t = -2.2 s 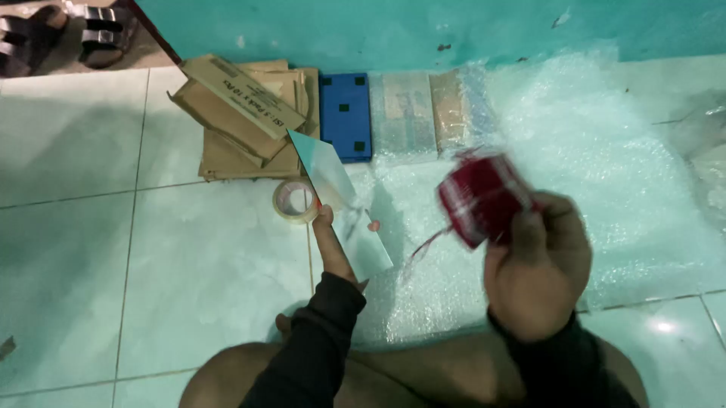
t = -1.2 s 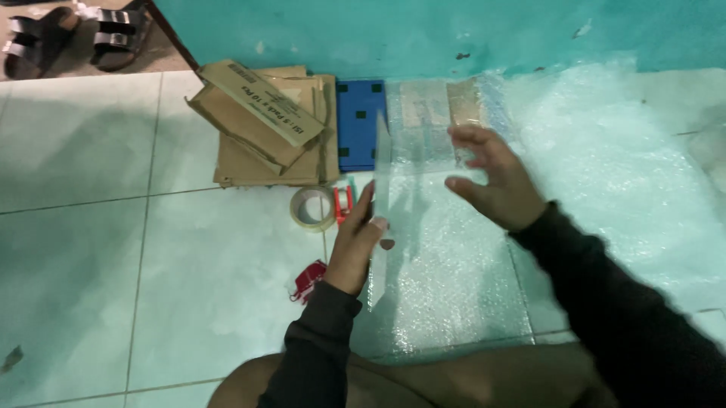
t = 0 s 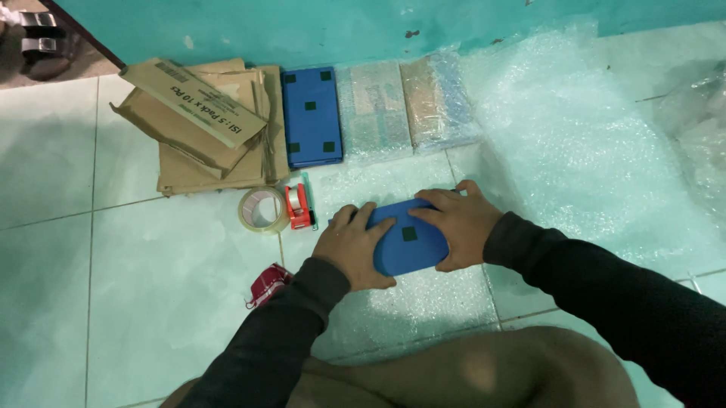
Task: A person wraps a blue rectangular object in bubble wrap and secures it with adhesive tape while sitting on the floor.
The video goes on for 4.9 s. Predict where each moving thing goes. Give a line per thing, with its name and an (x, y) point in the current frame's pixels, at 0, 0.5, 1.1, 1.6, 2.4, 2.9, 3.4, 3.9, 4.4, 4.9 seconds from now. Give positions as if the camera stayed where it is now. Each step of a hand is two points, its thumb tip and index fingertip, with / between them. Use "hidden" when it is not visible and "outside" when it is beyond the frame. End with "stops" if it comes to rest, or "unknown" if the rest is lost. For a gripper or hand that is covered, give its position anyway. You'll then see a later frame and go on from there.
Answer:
blue-backed rectangular mirror: (403, 236) (401, 212) stops
bubble wrap sheet: (411, 278) (411, 278) (411, 278) (411, 278) (411, 278) (411, 258) (412, 269) (413, 264) (415, 267) (412, 272)
left hand: (396, 281)/(391, 219) (391, 250)/(391, 206) (388, 248)/(389, 206) (389, 248)/(387, 204) (394, 256)/(392, 219) (396, 252)/(392, 220) (396, 251)/(393, 219) (397, 251)/(384, 200) (386, 242)/(358, 205) (382, 232)/(358, 204)
right hand: (437, 267)/(416, 212) (428, 246)/(408, 195) (426, 245)/(407, 195) (425, 247)/(407, 197) (425, 247)/(415, 213) (404, 182)/(404, 164) (413, 186)/(415, 185) (425, 199)/(412, 196) (449, 203)/(435, 194) (455, 196)/(446, 188)

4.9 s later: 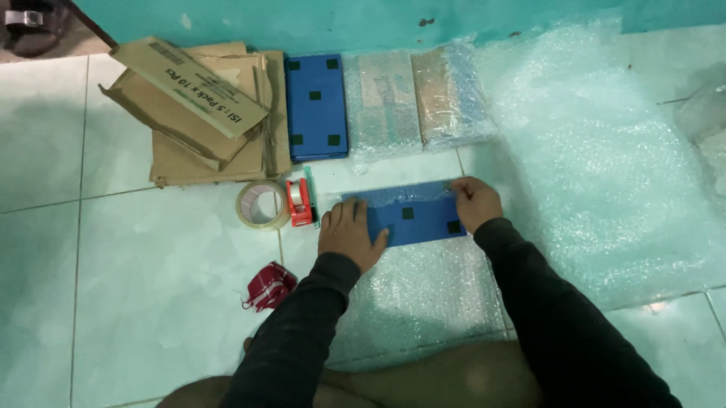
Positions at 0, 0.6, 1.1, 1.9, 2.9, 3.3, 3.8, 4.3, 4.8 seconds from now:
bubble wrap sheet: (417, 274) (398, 255) (398, 255) (398, 255) (398, 255) (398, 255) (398, 255) (398, 255) (392, 255)
left hand: (387, 232)/(363, 202) (305, 220)/(293, 189) (280, 225)/(274, 202) (299, 216)/(293, 177) (289, 202)/(295, 176) (296, 208)/(295, 176) (296, 205)/(296, 173) (295, 203)/(294, 177) (318, 224)/(296, 173)
right hand: (462, 197)/(453, 187) (396, 189)/(392, 184) (308, 224)/(318, 217) (315, 222)/(320, 218) (313, 216)/(319, 215) (316, 220)/(323, 221) (319, 221)/(322, 227) (320, 226)/(329, 225) (365, 181)/(343, 155)

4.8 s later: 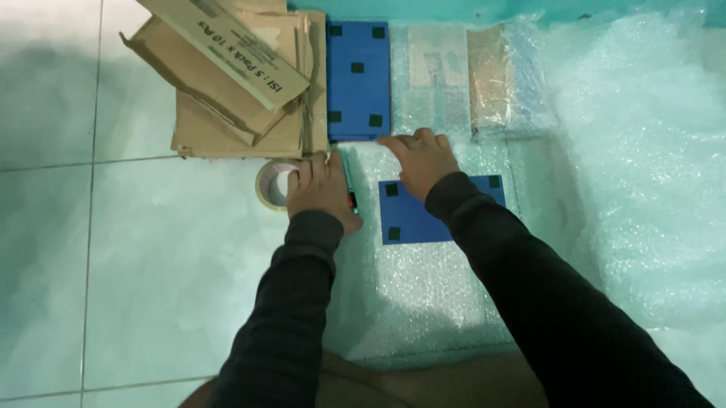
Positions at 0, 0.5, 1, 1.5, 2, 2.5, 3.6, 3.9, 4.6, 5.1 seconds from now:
bubble wrap sheet: (437, 255) (444, 255) (435, 260) (435, 261) (436, 264) (434, 262) (424, 266) (424, 266) (427, 263) (453, 259)
left hand: (350, 211)/(331, 154) (344, 201)/(347, 165) (389, 206)/(392, 169) (389, 204)/(387, 196) (390, 207)/(393, 196) (393, 210)/(396, 195) (385, 214)/(391, 200) (387, 214)/(389, 202) (385, 211)/(386, 203) (329, 217)/(324, 164)
right hand: (404, 170)/(382, 139) (406, 161)/(368, 127) (411, 192)/(399, 144) (417, 208)/(419, 155) (415, 201)/(418, 182) (413, 196)/(413, 183) (410, 183)/(429, 168) (407, 190)/(428, 170) (404, 193)/(428, 168) (355, 196)/(360, 191)

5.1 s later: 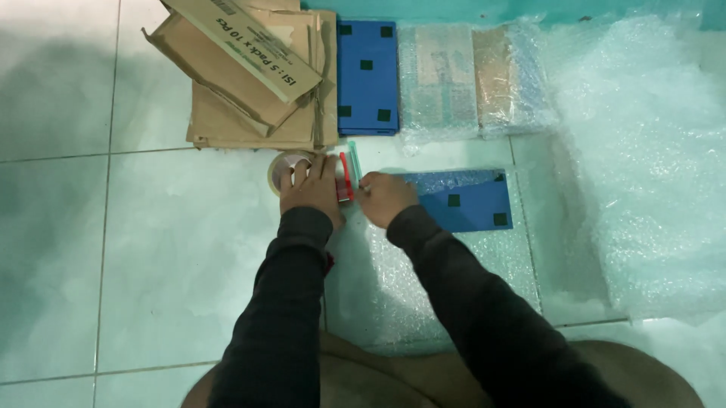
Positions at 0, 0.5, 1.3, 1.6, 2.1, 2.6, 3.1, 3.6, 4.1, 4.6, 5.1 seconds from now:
left hand: (334, 212)/(330, 161) (345, 201)/(333, 157) (331, 179)/(336, 151) (333, 177)/(338, 152) (331, 175)/(337, 153) (334, 176)/(338, 153) (339, 184)/(339, 156) (380, 212)/(353, 151) (484, 213)/(479, 174) (479, 210)/(480, 174) (480, 208)/(481, 173)
right hand: (360, 191)/(364, 187) (351, 202)/(360, 206) (353, 195)/(356, 201) (356, 198)/(360, 203) (355, 209)/(358, 215) (359, 208)/(363, 207) (359, 205)/(365, 213) (500, 212)/(509, 202) (533, 172)/(529, 173) (502, 176)/(514, 172) (491, 181)/(511, 172)

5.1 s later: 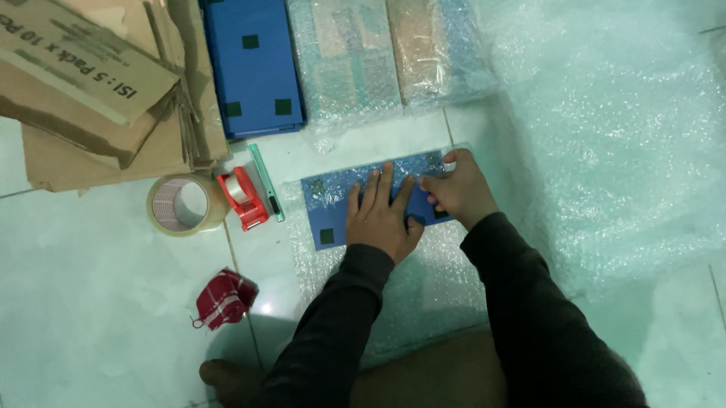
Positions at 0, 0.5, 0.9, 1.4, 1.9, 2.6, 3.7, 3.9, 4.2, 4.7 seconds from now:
blue-backed rectangular mirror: (378, 198) (379, 200) (378, 200) (375, 201) (379, 197) (377, 200) (375, 198) (381, 196) (378, 221) (379, 250)
left hand: (410, 221)/(409, 176) (411, 221)/(410, 178) (412, 221)/(410, 178) (409, 224)/(408, 179) (403, 235)/(403, 188) (353, 298)/(343, 259) (355, 345)/(357, 281) (374, 347)/(368, 292) (381, 347)/(371, 293) (379, 334)/(372, 294)
right hand: (422, 182)/(446, 166) (425, 181)/(448, 164) (423, 180)/(444, 164) (428, 180)/(452, 162) (421, 180)/(451, 154) (412, 192)/(441, 171) (386, 225)/(368, 153) (387, 225)/(380, 161) (377, 239)/(379, 212) (397, 280)/(391, 274)

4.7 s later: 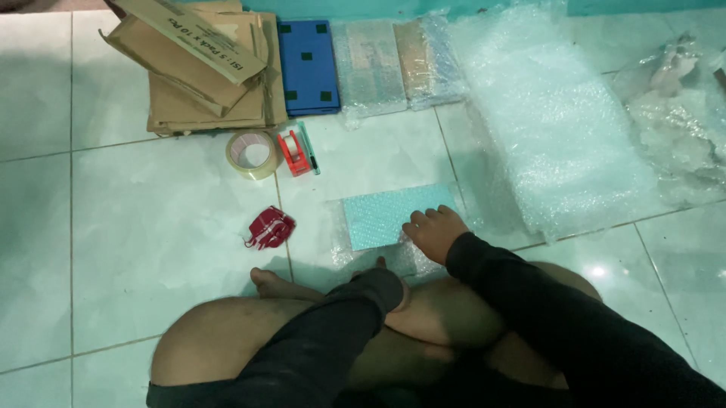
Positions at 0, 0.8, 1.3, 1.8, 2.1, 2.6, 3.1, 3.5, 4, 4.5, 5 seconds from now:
blue-backed rectangular mirror: (400, 215) (398, 210) (398, 211) (395, 183) (400, 188) (399, 217) (398, 219) (395, 220) (397, 211) (394, 209) (395, 215)
bubble wrap sheet: (399, 227) (400, 228) (401, 228) (401, 221) (403, 223) (399, 225) (398, 222) (395, 220) stops
left hand: (403, 278)/(394, 253) (403, 254)/(392, 250) (400, 272)/(392, 256) (385, 268)/(385, 233) (381, 272)/(380, 237) (400, 286)/(389, 291) (369, 225)/(367, 196) (366, 227)/(365, 197) (369, 215)/(374, 213) (363, 235)/(367, 229) (371, 233)/(365, 223)
right hand: (416, 234)/(412, 226) (413, 242)/(403, 176) (408, 219)/(408, 182) (409, 187)/(415, 164) (413, 183)/(418, 182) (424, 239)/(408, 215) (420, 211)/(415, 194) (406, 221)/(401, 190) (415, 211)/(415, 191) (406, 234)/(409, 219) (415, 221)/(413, 207)

